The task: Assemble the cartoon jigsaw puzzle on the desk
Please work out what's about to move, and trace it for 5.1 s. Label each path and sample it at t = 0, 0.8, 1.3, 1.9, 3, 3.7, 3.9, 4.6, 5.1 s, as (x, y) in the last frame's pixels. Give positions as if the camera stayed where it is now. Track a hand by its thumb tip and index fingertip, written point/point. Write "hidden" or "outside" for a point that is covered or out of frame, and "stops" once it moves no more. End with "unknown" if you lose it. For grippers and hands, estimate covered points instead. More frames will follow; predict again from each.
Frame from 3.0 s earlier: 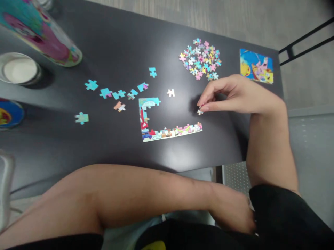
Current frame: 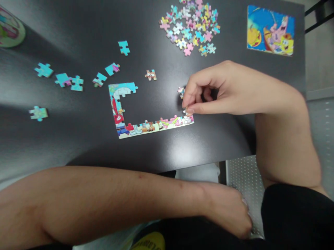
white multicolored puzzle piece: (181, 92) (184, 97) (187, 94) (186, 99) (188, 103) stops
pink and brown patterned puzzle piece: (151, 74) (151, 74) (151, 74) (151, 74) (159, 84) (182, 91) (184, 92) (182, 94) (182, 95)
left hand: (239, 225)/(233, 229) (237, 224)/(234, 230) (237, 224)/(234, 229) (238, 227)/(224, 227) (233, 220)/(225, 226) (231, 219)/(223, 223) (232, 219)/(222, 224) (230, 218)/(223, 225) (231, 214)/(230, 221)
right hand: (192, 114)/(189, 113) (185, 99)/(186, 96) (187, 105)/(188, 95) (187, 104)/(187, 101) (155, 92)/(162, 85) (178, 98)/(185, 90) (178, 95)/(185, 92) (179, 98)/(181, 88) (135, 76)/(130, 71)

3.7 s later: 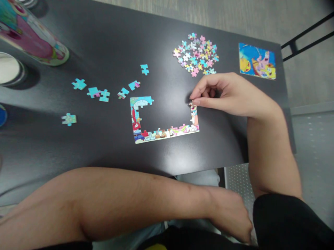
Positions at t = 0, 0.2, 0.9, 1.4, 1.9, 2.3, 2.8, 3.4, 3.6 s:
turquoise and magenta edge piece: (135, 85) (135, 85) (135, 85) (135, 85) (145, 95) (192, 91) (188, 98) hidden hidden
left hand: (234, 229)/(226, 235) (234, 230)/(225, 235) (233, 229)/(226, 237) (233, 226)/(232, 233) (230, 221)/(234, 235) (231, 227)/(228, 231) (232, 228)/(226, 233) (232, 227)/(228, 233) (233, 227)/(233, 235)
right hand: (188, 110)/(193, 104) (189, 108)/(193, 105) (188, 110)/(189, 101) (153, 91)/(148, 86) (150, 100)/(150, 92) (188, 103)/(196, 90) (179, 104)/(195, 96) (167, 101)/(165, 95) (150, 107)/(143, 99)

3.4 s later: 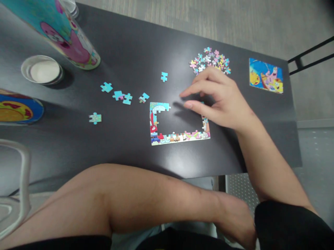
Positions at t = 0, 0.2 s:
right hand: (184, 107)/(181, 101) (165, 110)/(160, 102)

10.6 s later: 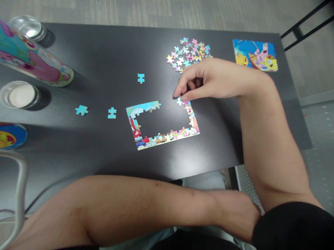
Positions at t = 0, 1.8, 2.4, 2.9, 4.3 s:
turquoise edge puzzle piece: (141, 78) (163, 96) (161, 105) (160, 106) (157, 106)
right hand: (177, 106)/(177, 101) (166, 103)/(168, 98) (163, 106)/(166, 103) (162, 106)/(166, 105) (112, 135)/(99, 134)

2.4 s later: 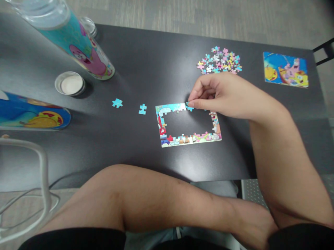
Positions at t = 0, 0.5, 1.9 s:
right hand: (189, 107)/(193, 105) (187, 107)/(193, 107) (140, 128)/(129, 126)

